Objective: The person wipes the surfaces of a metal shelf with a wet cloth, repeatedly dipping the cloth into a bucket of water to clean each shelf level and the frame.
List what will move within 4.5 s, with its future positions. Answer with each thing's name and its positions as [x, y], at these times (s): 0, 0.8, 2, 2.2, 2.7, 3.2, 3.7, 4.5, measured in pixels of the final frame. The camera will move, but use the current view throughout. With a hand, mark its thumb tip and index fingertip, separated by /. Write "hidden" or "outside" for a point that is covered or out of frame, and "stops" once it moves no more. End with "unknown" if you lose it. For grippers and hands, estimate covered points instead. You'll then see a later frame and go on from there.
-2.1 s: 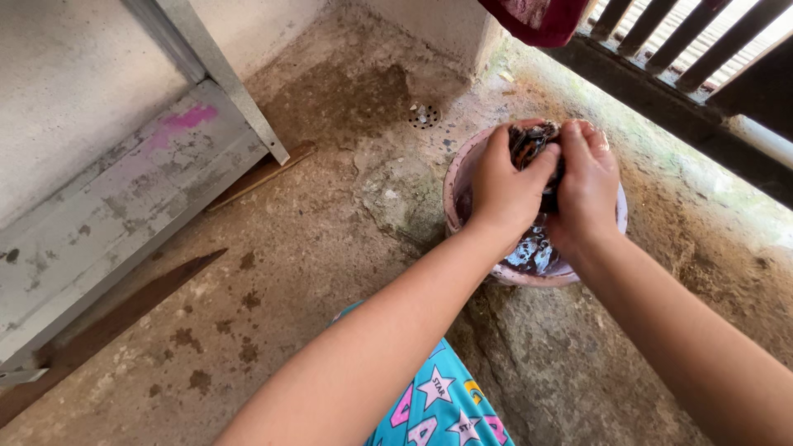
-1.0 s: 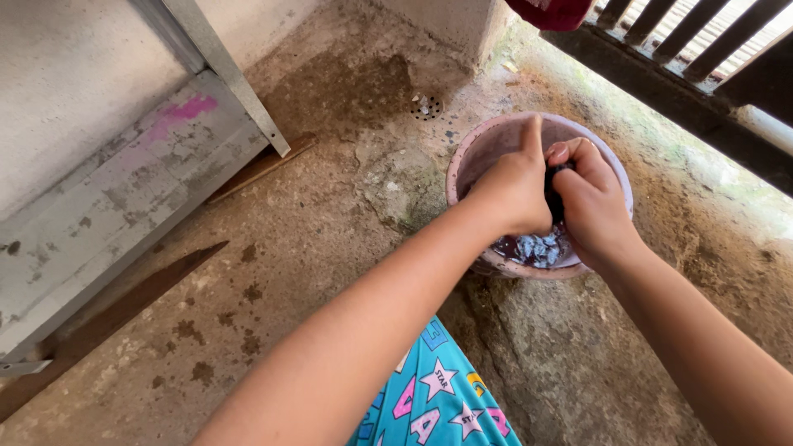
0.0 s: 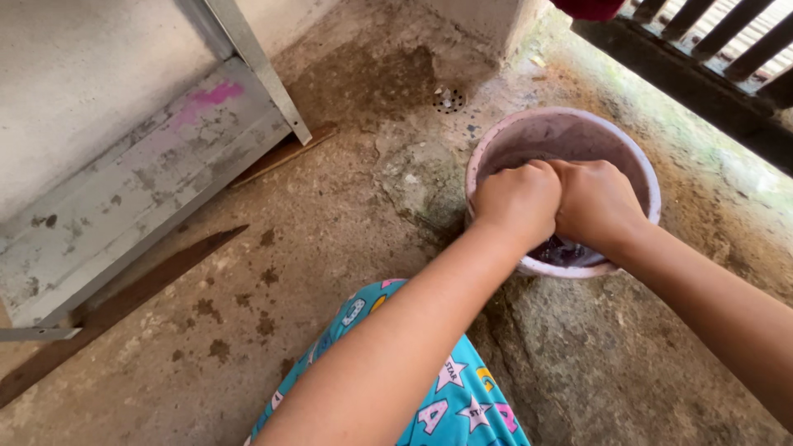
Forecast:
dark brown patterned cloth: hidden [543, 171] outside outside hidden outside outside hidden
left hand: [537, 200]/[531, 181] [542, 193]/[534, 158] [234, 338]/[215, 271] outside unknown
right hand: [547, 203]/[536, 174] [556, 156]/[551, 152] [183, 179]/[209, 100] outside outside outside outside outside

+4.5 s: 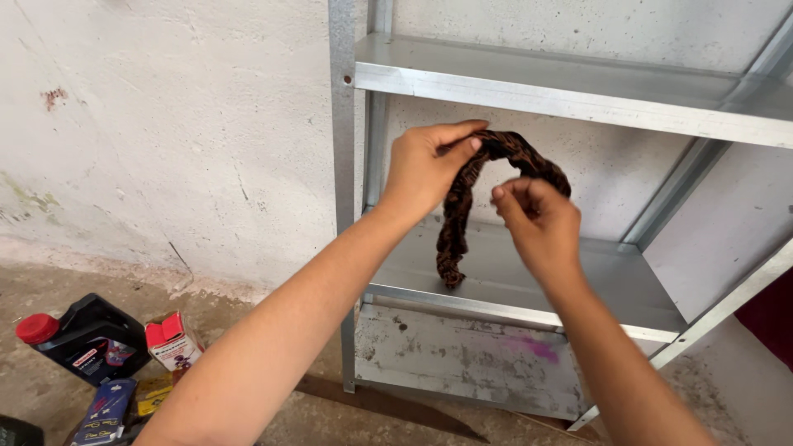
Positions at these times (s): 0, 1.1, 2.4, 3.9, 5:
dark brown patterned cloth: [496, 149] [453, 249] [390, 223] hidden [450, 229]
left hand: [481, 141]/[486, 125] [405, 236]/[416, 233] [347, 226]/[338, 197] [403, 245]/[379, 201] [402, 249]/[376, 203]
right hand: [490, 196]/[495, 192] [483, 254]/[474, 216] [400, 227]/[398, 214] [379, 234]/[372, 213] [459, 227]/[449, 209]

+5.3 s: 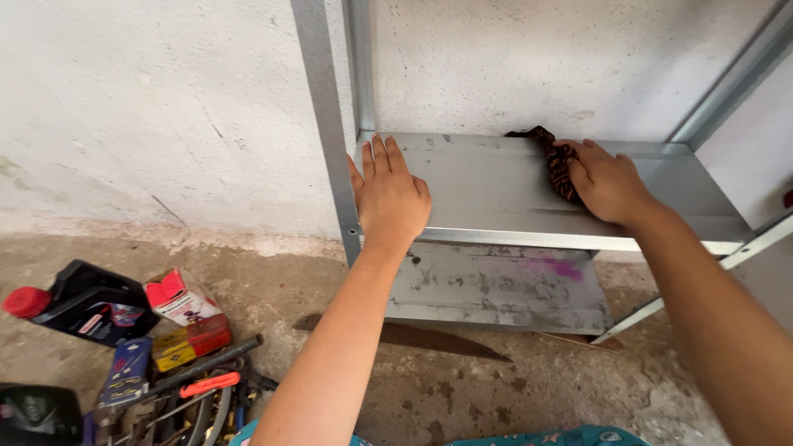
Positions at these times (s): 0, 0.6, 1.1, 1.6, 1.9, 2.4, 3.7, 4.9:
dark brown patterned cloth: [561, 168] [450, 194] [668, 195] [560, 204] [530, 208] [565, 187] [556, 181] [660, 150]
left hand: [410, 179]/[384, 138] [411, 179]/[392, 146] [408, 181]/[389, 147] [415, 186]/[401, 150] [414, 187]/[401, 153] [418, 190]/[404, 159] [416, 187]/[405, 154] [637, 243]/[581, 176]
right hand: [574, 163]/[560, 143] [449, 206]/[448, 180] [688, 214]/[683, 193] [542, 210]/[561, 192] [506, 220]/[527, 198] [578, 171]/[574, 165] [553, 190]/[550, 165] [637, 157]/[680, 148]

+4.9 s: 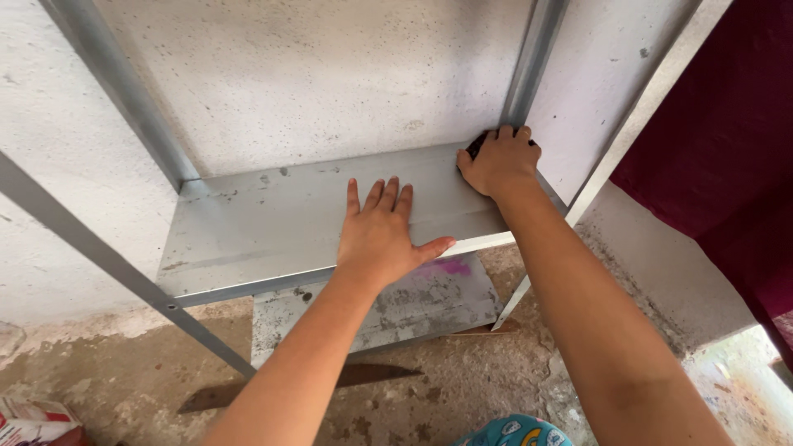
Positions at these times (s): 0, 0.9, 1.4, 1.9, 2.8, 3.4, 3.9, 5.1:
dark brown patterned cloth: [481, 144] [509, 189] [518, 188] [425, 219] [326, 217] [324, 226] [329, 194] [347, 173]
left hand: [457, 243]/[406, 185] [460, 245]/[406, 186] [431, 211]/[409, 183] [341, 210]/[361, 180] [245, 249]/[223, 208] [248, 247]/[226, 205] [240, 247]/[228, 209] [241, 252]/[233, 215]
right hand: [462, 154]/[498, 139] [500, 191]/[535, 195] [484, 192]/[511, 197] [389, 234]/[414, 238] [325, 173]/[335, 190] [324, 251]/[307, 212] [329, 206]/[338, 180] [339, 184]/[352, 157]

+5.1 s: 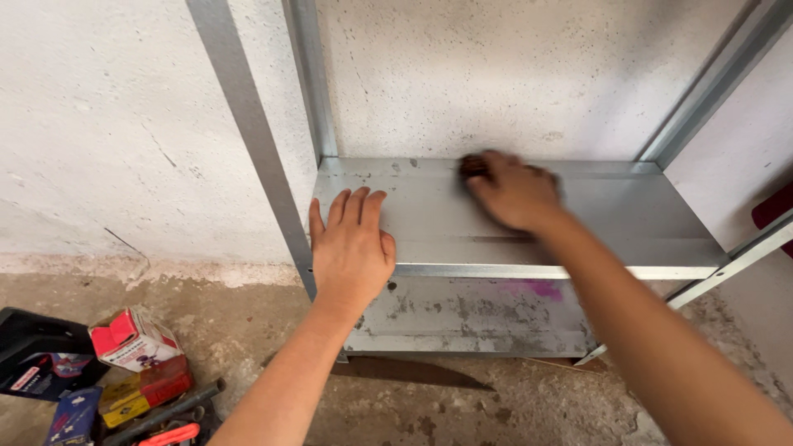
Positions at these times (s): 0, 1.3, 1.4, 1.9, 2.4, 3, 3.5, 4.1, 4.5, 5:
dark brown patterned cloth: [481, 172] [348, 191] [348, 197] [343, 208] [379, 226] [380, 159] [373, 34] [356, 53] [369, 128] [356, 85]
left hand: [378, 231]/[377, 194] [387, 246]/[393, 243] [388, 247]/[395, 244] [378, 251]/[380, 247] [377, 257]/[371, 254] [374, 194]/[329, 136] [374, 208]/[326, 146] [360, 204]/[323, 138] [382, 197]/[322, 139] [360, 208]/[320, 142]
right hand: [474, 182]/[487, 157] [318, 214]/[313, 188] [313, 222]/[308, 202] [335, 238]/[313, 226] [362, 248]/[352, 235] [386, 143]/[389, 118] outside [342, 69]/[313, 45] [339, 145]/[338, 134] [356, 82]/[351, 62]

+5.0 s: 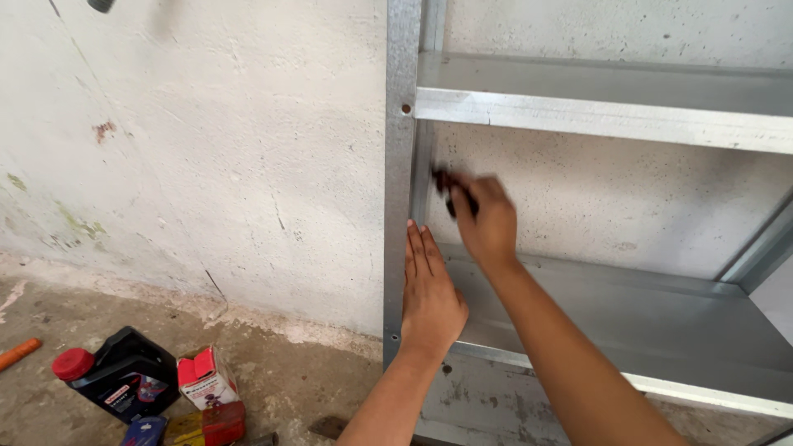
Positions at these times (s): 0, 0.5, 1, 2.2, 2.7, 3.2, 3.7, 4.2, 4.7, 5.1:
dark brown patterned cloth: [455, 191] [432, 155] [459, 260] [738, 271] [754, 268] [736, 283] [739, 303] [680, 333] [571, 327] [508, 258]
left hand: [442, 288]/[419, 230] [437, 286]/[419, 227] [447, 277]/[434, 225] [676, 337]/[631, 262] [676, 337]/[630, 260] unknown
right hand: [455, 188]/[453, 174] [423, 173]/[415, 160] [456, 252]/[444, 237] outside [748, 256]/outside [689, 296]/[727, 298] [706, 315]/[709, 314] [717, 318]/[705, 308] [561, 337]/[584, 325] [502, 281]/[521, 255]

